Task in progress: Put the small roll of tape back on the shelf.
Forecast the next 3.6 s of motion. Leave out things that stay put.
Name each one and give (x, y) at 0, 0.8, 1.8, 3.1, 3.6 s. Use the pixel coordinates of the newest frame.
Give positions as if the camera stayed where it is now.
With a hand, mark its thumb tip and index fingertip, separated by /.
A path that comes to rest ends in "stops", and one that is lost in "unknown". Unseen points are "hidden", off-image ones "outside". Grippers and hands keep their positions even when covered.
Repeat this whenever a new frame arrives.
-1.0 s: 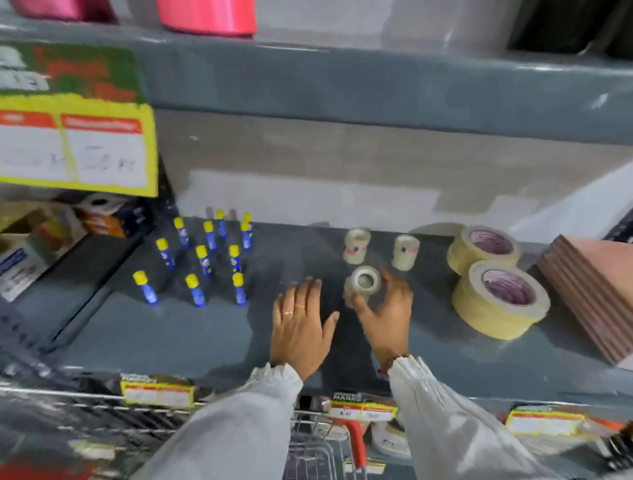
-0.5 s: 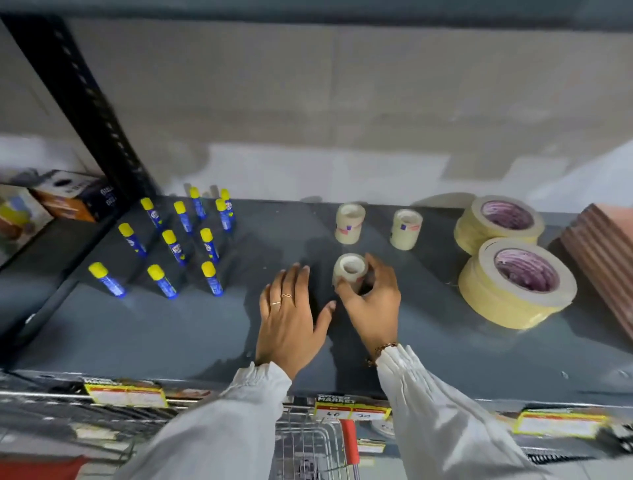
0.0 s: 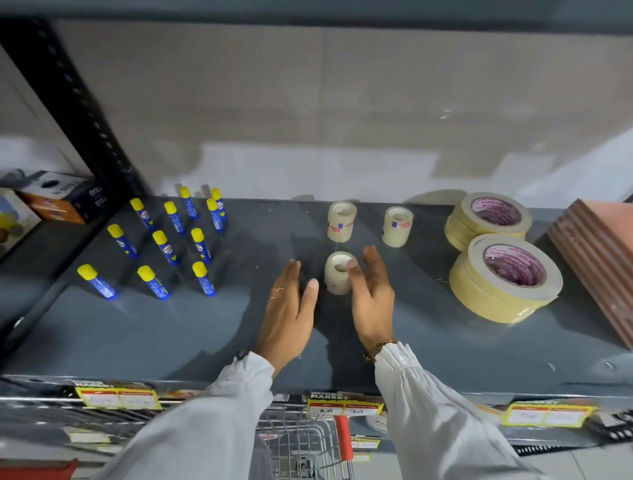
left hand: (313, 275)/(301, 258) (320, 243)/(344, 248) (305, 257)/(319, 249) (448, 248)/(467, 240) (463, 255)/(476, 241)
right hand: (351, 264)/(365, 250) (358, 255)/(343, 253) (369, 286)/(379, 262) (562, 257)/(520, 249) (539, 263)/(528, 252)

